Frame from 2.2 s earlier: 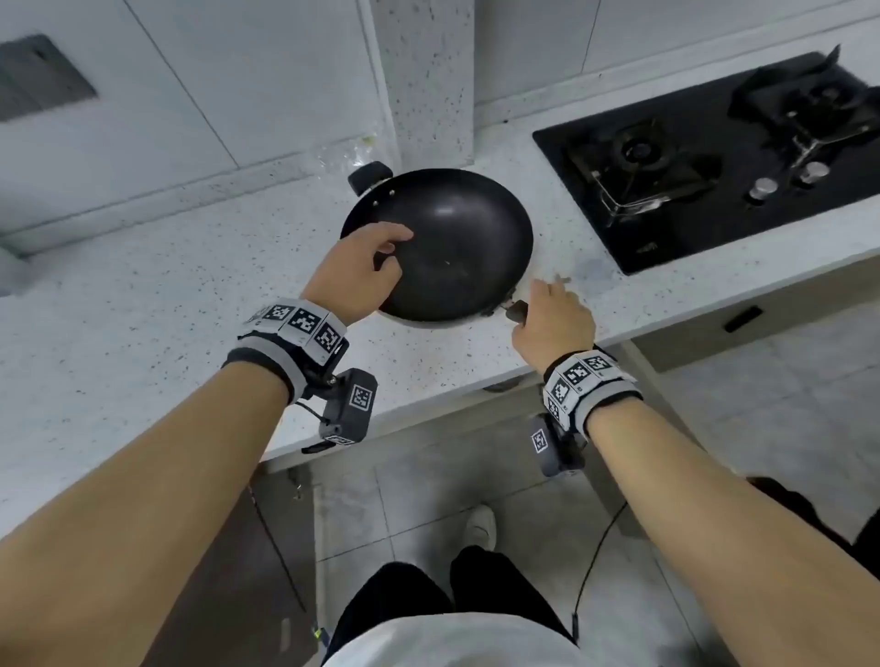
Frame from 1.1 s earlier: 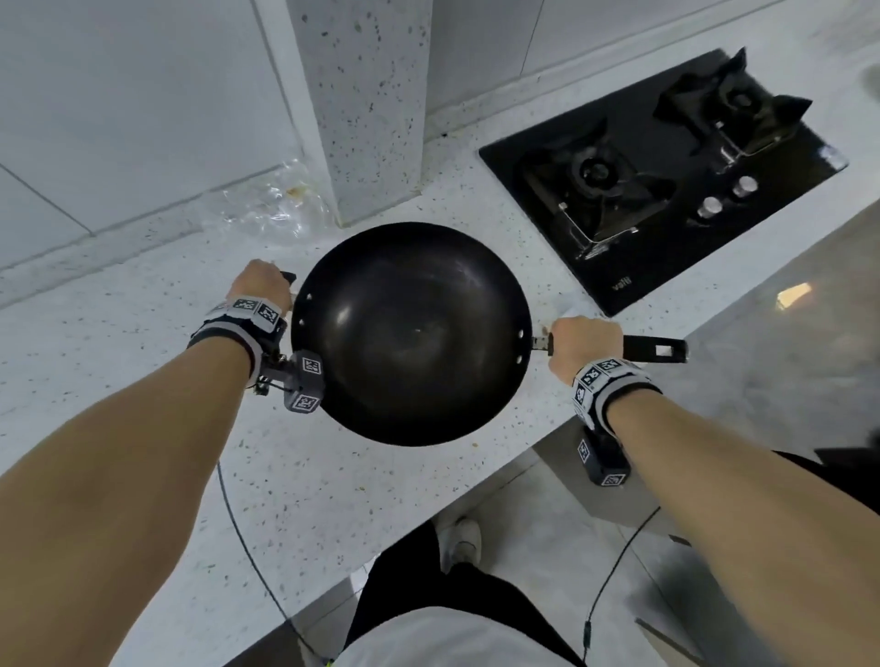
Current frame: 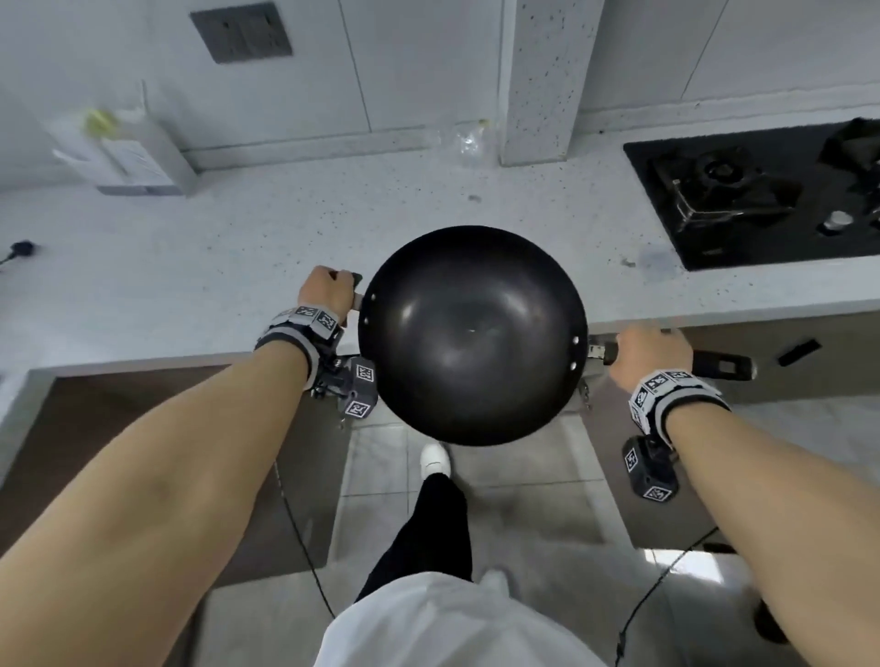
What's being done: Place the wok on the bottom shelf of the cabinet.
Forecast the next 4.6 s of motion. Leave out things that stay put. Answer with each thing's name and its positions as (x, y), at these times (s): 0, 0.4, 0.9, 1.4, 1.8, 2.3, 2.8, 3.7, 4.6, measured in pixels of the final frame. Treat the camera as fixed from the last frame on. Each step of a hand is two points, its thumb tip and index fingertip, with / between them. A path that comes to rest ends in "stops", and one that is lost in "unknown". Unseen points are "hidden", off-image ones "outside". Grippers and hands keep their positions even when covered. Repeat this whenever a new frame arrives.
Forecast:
black wok: (472, 334) (428, 440) (431, 481) (446, 478) (449, 465) (455, 424) (456, 403) (454, 401) (446, 386)
left hand: (348, 273)/(347, 287) (294, 388)/(285, 395) (323, 456)/(324, 465) (361, 466)/(353, 470) (387, 454)/(377, 458) (405, 413)/(388, 410) (402, 401)/(394, 393) (403, 422)/(399, 412) (401, 400)/(396, 394)
right hand: (625, 362)/(627, 365) (588, 458)/(584, 464) (571, 491)/(568, 499) (547, 482)/(543, 483) (530, 464)/(527, 464) (520, 423)/(520, 425) (517, 403)/(516, 402) (511, 414)/(521, 392) (502, 392)/(506, 368)

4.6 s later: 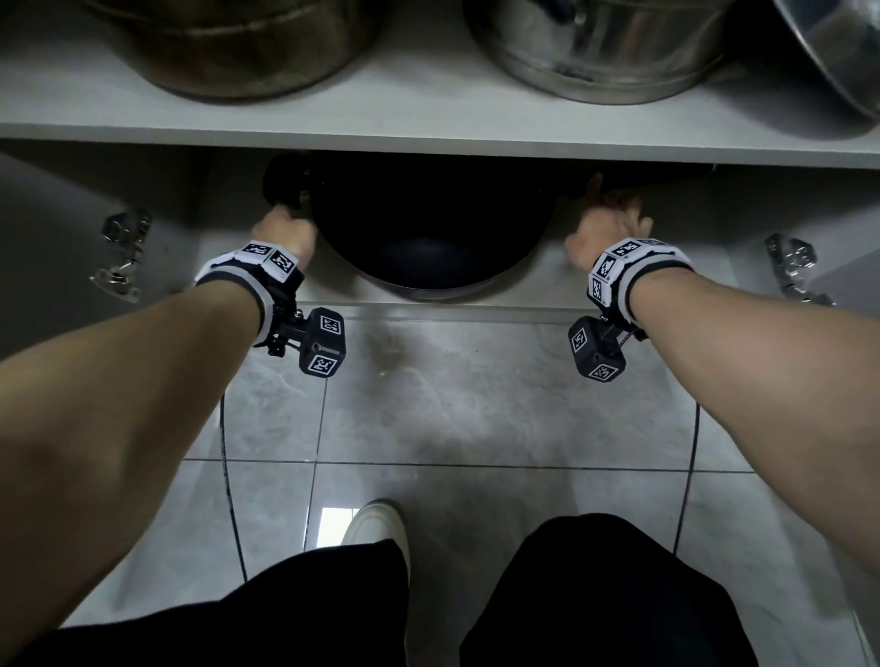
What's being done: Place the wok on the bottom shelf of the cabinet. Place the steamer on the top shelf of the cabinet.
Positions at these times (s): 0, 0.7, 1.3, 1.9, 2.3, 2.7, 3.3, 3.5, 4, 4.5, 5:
black wok: (432, 220) (426, 213) (461, 234) stops
steel steamer tier: (598, 44) (598, 44) (598, 44) outside outside (570, 14) (529, 78) (532, 84) (534, 97) (541, 96) (542, 126)
domed steel lid: (839, 48) (839, 48) (839, 48) outside outside outside outside outside outside outside outside
left hand: (304, 231)/(298, 222) (310, 238)/(307, 224) (469, 189)/(502, 179) (570, 20)/outside outside outside (413, 15)/outside (419, 19)/(454, 0) (423, 22)/(455, 5) outside outside/(371, 9)
right hand: (579, 241)/(602, 175) (577, 243)/(595, 201) (650, 167)/(602, 175) outside outside outside outside outside outside outside outside

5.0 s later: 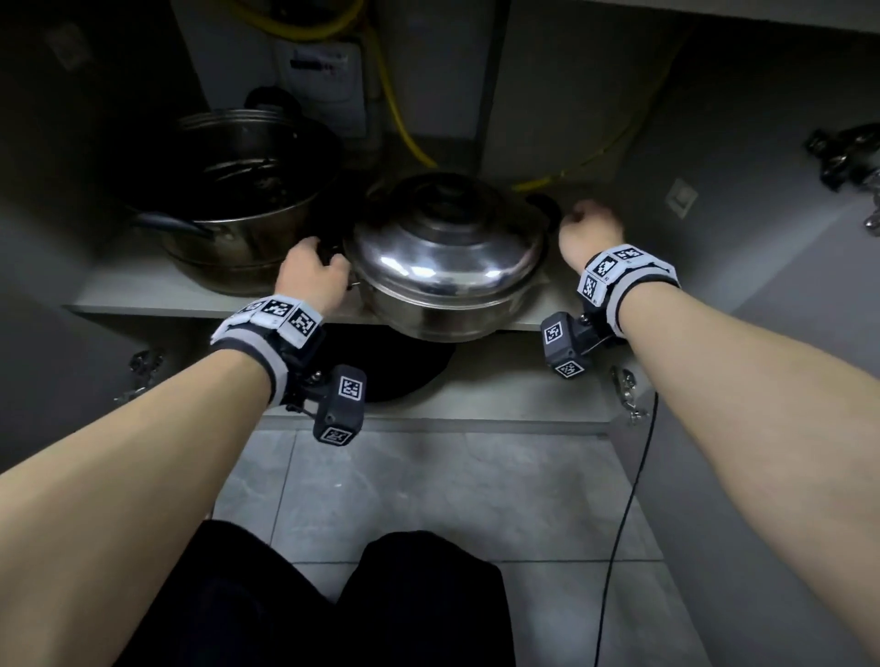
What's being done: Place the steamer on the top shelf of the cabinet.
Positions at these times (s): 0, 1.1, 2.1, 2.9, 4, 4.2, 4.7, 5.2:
steel steamer tier: (445, 300) (435, 288) (215, 172) (224, 180) (227, 174) (229, 181) (226, 183) (217, 180)
domed steel lid: (445, 234) (435, 187) (208, 97) (215, 106) (218, 98) (223, 111) (224, 113) (215, 105)
left hand: (340, 256)/(332, 257) (256, 169)/(261, 179) (8, 105)/(8, 71) (24, 115)/(26, 94) (31, 106)/(34, 86) (34, 117)/(37, 88) (37, 123)/(34, 92) (36, 147)/(36, 110)
right hand: (574, 218)/(574, 210) (607, 211)/(595, 191) (365, 90)/(368, 71) (361, 105)/(356, 87) (362, 104)/(358, 80) (363, 118)/(361, 97) (360, 121)/(365, 103) (354, 133)/(360, 105)

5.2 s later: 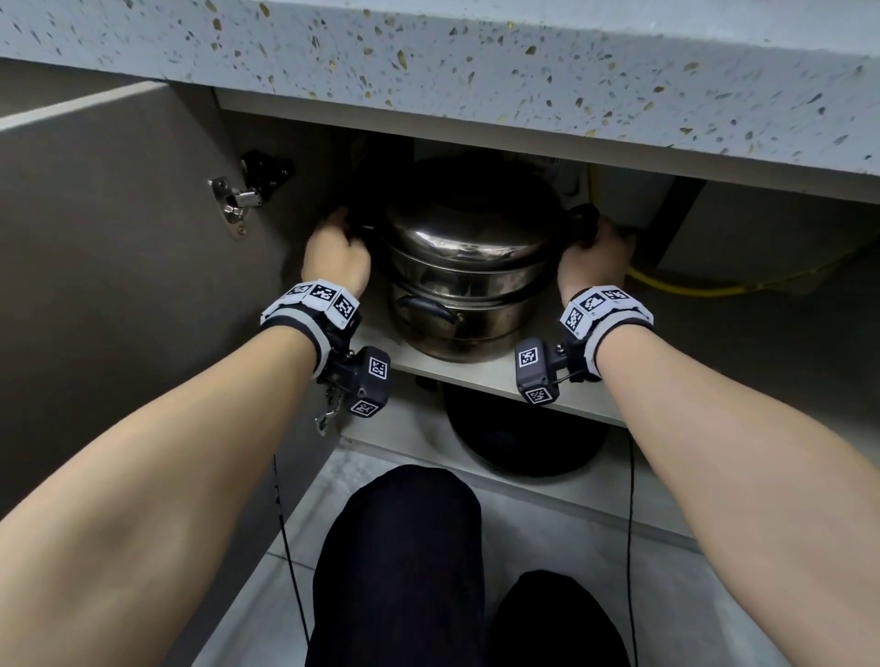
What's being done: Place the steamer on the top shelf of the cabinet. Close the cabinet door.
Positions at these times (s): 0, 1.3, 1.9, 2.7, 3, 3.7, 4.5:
steel steamer tier: (469, 278) (459, 237) (459, 237) hidden hidden hidden hidden
grey cabinet door: (117, 282) (117, 282) (74, 340) (408, 229) (438, 208) (487, 138) outside
left hand: (350, 240)/(350, 210) outside/(19, 140) outside outside/(735, 253) outside/(723, 202) outside/(751, 214) (867, 143)/(764, 212)
right hand: (584, 247)/(589, 221) (585, 205)/(494, 222) outside/(262, 98) unknown

